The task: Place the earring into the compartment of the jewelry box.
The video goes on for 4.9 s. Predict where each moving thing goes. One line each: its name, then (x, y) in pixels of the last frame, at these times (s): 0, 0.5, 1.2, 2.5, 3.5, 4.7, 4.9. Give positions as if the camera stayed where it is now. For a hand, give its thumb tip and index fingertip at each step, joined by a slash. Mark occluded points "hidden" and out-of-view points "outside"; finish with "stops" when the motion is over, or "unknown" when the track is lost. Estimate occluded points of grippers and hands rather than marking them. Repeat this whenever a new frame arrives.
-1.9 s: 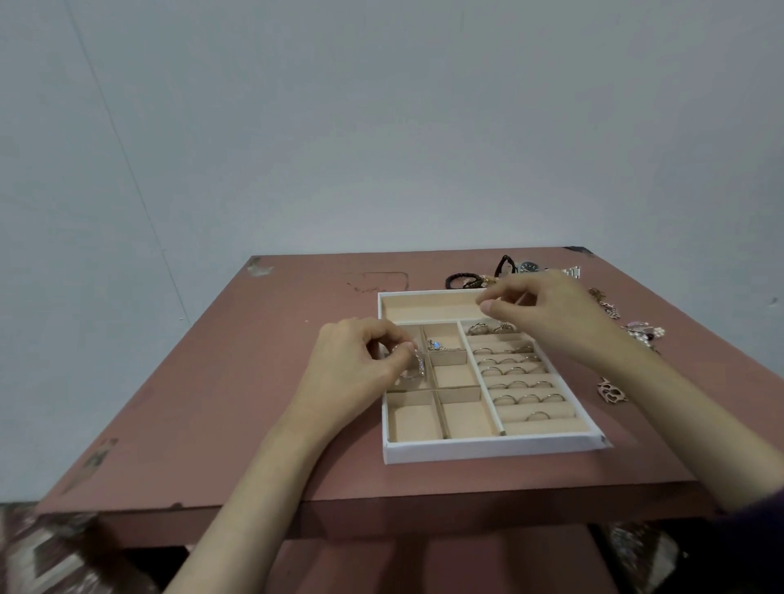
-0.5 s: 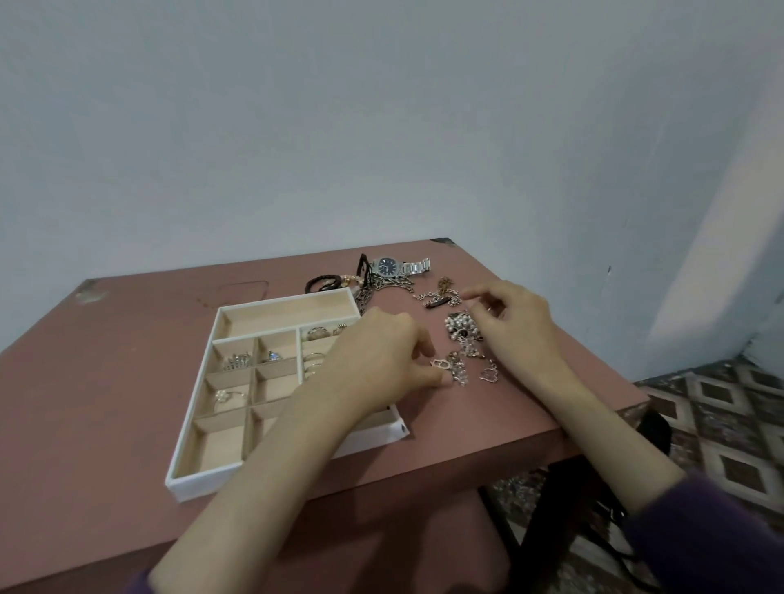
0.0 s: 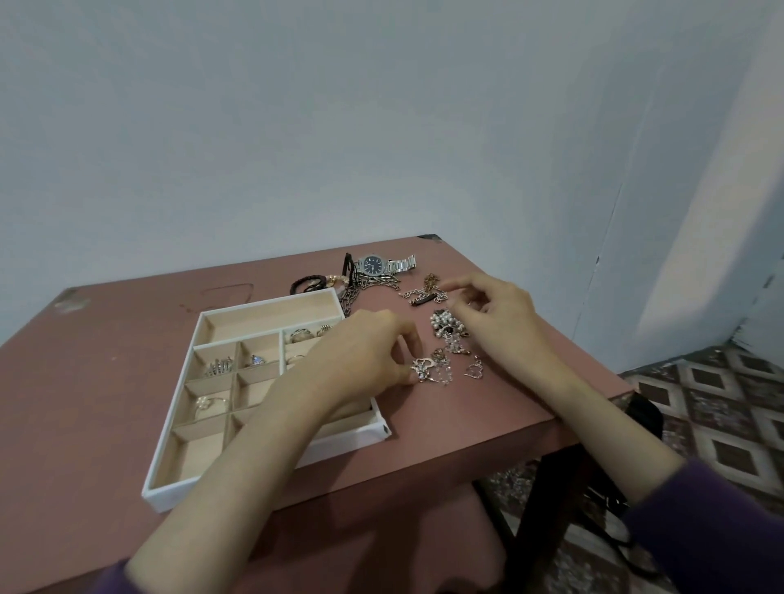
silver heart earring: (419, 371) (391, 344) (365, 338) (262, 393) stops
silver heart earring: (425, 364) (425, 364) (394, 365) (233, 373) hidden (270, 388) (270, 388)
silver heart earring: (474, 369) (474, 369) (474, 369) (474, 369) (474, 369) (466, 356) (420, 323)
left hand: (424, 373)/(425, 353) (397, 341)/(400, 339) (371, 332)/(370, 331) (188, 341)/(204, 318) (333, 330)/(350, 319) (458, 353)/(464, 353) (426, 318)/(428, 313)
right hand: (449, 299)/(433, 288) (410, 363)/(393, 350) (395, 357)/(404, 354) (250, 359)/(258, 369) (392, 323)/(376, 323) (468, 307)/(454, 298) (460, 312)/(450, 309)

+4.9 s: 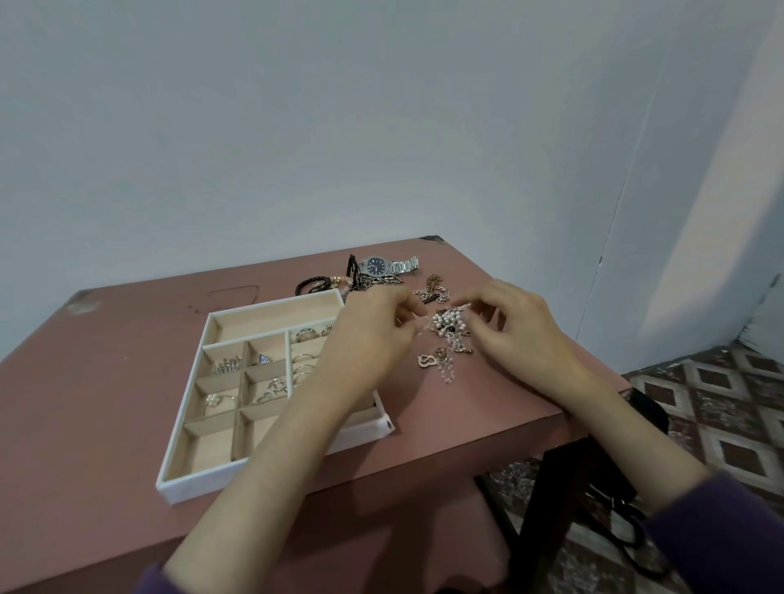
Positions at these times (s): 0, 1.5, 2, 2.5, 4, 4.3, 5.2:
silver heart earring: (423, 323) (327, 294) (223, 322) (214, 323) (264, 386) (256, 389) hidden
crystal dangle earring: (445, 364) (369, 302) (266, 322) (244, 336) (276, 331) (267, 336) (199, 452)
left hand: (428, 318)/(430, 312) (314, 289)/(321, 285) (210, 320)/(217, 316) (197, 321)/(206, 317) (271, 378)/(276, 365) (211, 331)/(226, 321) (177, 332)/(197, 309)
right hand: (461, 311)/(451, 309) (377, 282)/(377, 286) (274, 309)/(275, 311) (251, 318)/(254, 322) (274, 317)/(274, 318) (265, 322)/(265, 325) (179, 427)/(204, 426)

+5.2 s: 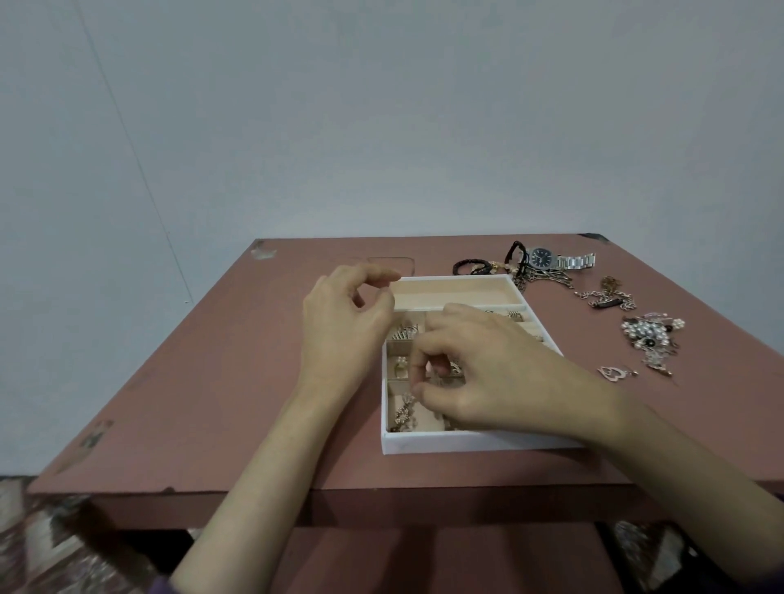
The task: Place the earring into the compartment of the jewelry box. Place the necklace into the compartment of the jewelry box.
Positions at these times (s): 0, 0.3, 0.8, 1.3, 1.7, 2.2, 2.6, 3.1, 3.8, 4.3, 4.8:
silver heart earring: (615, 374) (615, 374) (615, 374) (624, 373) (625, 375) (608, 344) (550, 299) (423, 307) (415, 317) (460, 358) (460, 365)
crystal dangle earring: (657, 361) (657, 361) (657, 361) (657, 361) (657, 361) (656, 356) (623, 301) (443, 365) (412, 410) (422, 414) (422, 414)
left hand: (385, 291)/(407, 272) (446, 301)/(464, 290) (609, 334)/(625, 332) (633, 381)/(618, 366) (630, 379)/(631, 368) (621, 352)/(619, 335) (564, 295)/(564, 295) (428, 307)/(431, 305) (419, 314)/(422, 310) (471, 343)/(478, 342) (467, 354)/(476, 348)
right hand: (405, 384)/(416, 388) (444, 363)/(446, 373) (654, 304)/(658, 308) (669, 308)/(667, 312) (644, 344)/(672, 353) (661, 352)/(661, 360) (637, 286)/(635, 286) (449, 357)/(453, 350) (413, 403)/(413, 399) (507, 327)/(508, 332) (563, 326)/(567, 336)

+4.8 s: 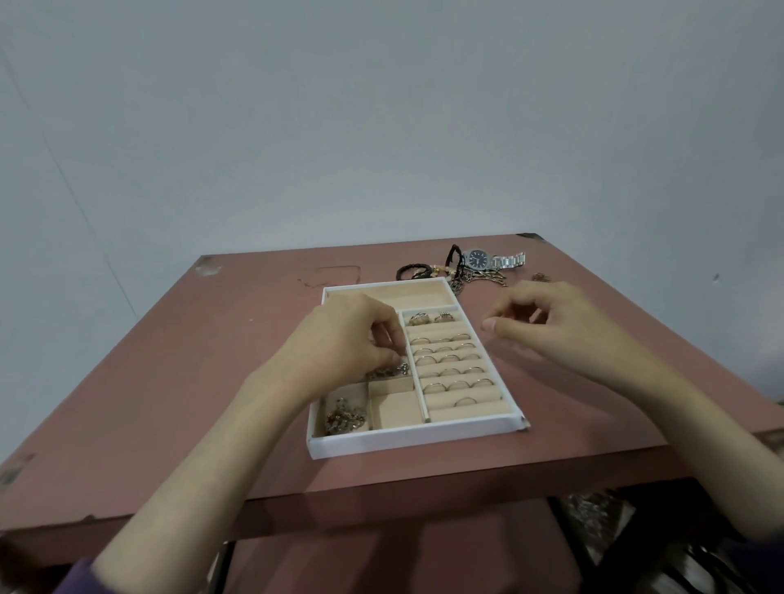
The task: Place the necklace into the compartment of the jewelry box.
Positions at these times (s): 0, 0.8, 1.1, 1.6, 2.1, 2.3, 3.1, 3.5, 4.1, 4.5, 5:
pearl strand with black clover charm: (563, 321) (563, 321) (562, 322) (566, 314) (553, 266) (550, 265) (524, 254) (504, 305) (482, 258) (412, 224) (365, 272)
pearl strand with black clover charm: (572, 322) (572, 322) (572, 322) (572, 322) (547, 297) (533, 307) (526, 295) (555, 274) (525, 230) (464, 236) (411, 273)
left hand: (398, 356)/(406, 349) (560, 307)/(559, 307) (565, 323)/(536, 312) (557, 280)/(557, 288) (558, 216)/(558, 223) (561, 209)/(561, 216) (516, 219)/(516, 231) (512, 269)/(504, 278) (485, 202)/(484, 217) (410, 165)/(413, 181) (358, 215)/(364, 228)
right hand: (482, 323)/(484, 332) (606, 304)/(579, 304) (609, 304)/(582, 304) (605, 306)/(578, 306) (576, 314)/(559, 315) (545, 305)/(538, 283) (559, 288)/(554, 296) (562, 243)/(563, 247) (535, 189)/(531, 191) (472, 192)/(466, 194) (412, 233)/(404, 237)

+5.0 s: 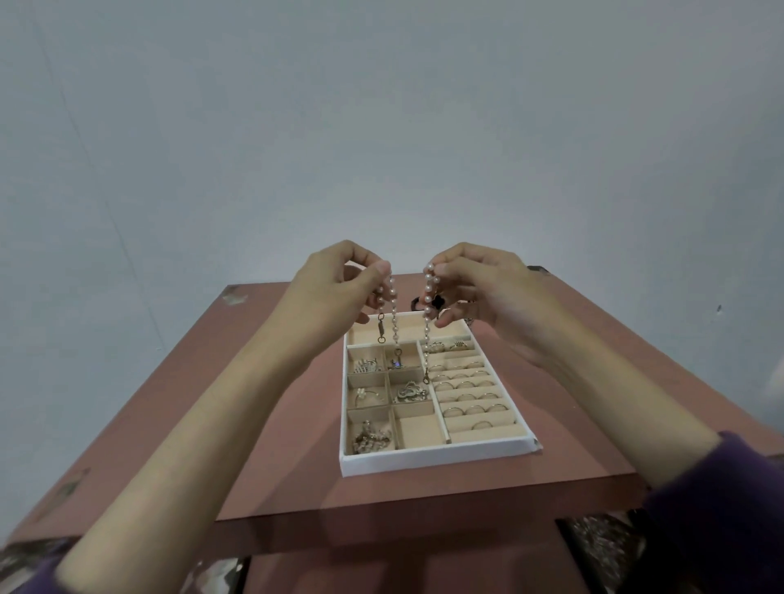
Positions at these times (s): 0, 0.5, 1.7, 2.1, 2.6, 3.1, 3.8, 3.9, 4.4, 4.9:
pearl strand with black clover charm: (391, 306) (386, 324) (394, 349) (399, 351) (398, 349) (379, 319) (383, 309) (384, 310) (386, 317) (404, 341)
pearl strand with black clover charm: (430, 306) (427, 322) (433, 352) (423, 391) (423, 360) (421, 297) (405, 339) (402, 344) (402, 363) (402, 363)
left hand: (386, 257)/(390, 268) (385, 276)/(388, 290) (395, 297)/(395, 311) (397, 299)/(398, 312) (395, 297)/(397, 311) (370, 276)/(373, 284) (371, 272)/(375, 277) (372, 273)/(376, 278) (376, 275)/(377, 279) (403, 311)/(405, 313)
right hand: (431, 272)/(425, 276) (419, 283)/(412, 290) (427, 314)/(418, 324) (417, 356)/(407, 367) (422, 318)/(412, 327) (427, 267)/(418, 268) (403, 317)/(394, 320) (399, 318)/(393, 321) (404, 335)/(396, 333) (464, 321)/(452, 323)

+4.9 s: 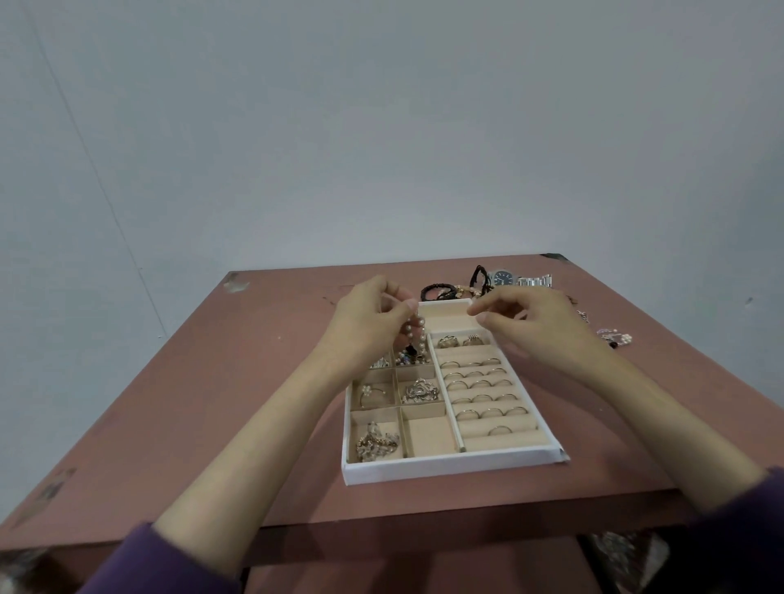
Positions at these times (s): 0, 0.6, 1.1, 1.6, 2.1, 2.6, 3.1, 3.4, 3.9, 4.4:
pearl strand with black clover charm: (415, 336) (414, 356) stops
silver earring with black stone: (587, 359) (587, 359) (587, 359) (587, 359) (592, 360) (591, 358) (589, 358) (588, 358) (573, 351) (564, 351)
silver earring with black stone: (612, 339) (612, 339) (612, 339) (600, 337) (622, 295) (615, 302) (611, 313) (600, 316) hidden hidden
small pink beaded hoop: hidden hidden hidden hidden (621, 323) (622, 335) (624, 350) (605, 373) (605, 373) (597, 361)
left hand: (414, 302)/(416, 305) (432, 320)/(439, 315) (578, 326)/(585, 320) (589, 357)/(593, 345) (598, 361)/(594, 353) (593, 356)/(585, 350) (586, 353)/(581, 348) (584, 353)/(579, 350) (566, 351)/(567, 347) (560, 348)/(567, 346)
right hand: (480, 313)/(467, 315) (556, 313)/(544, 310) (628, 323)/(609, 316) (604, 334)/(604, 335) (622, 300)/(623, 295) (615, 310)/(613, 307) (609, 318)/(595, 296) (597, 318)/(600, 308) (566, 368)/(569, 345) (579, 360)/(565, 331)

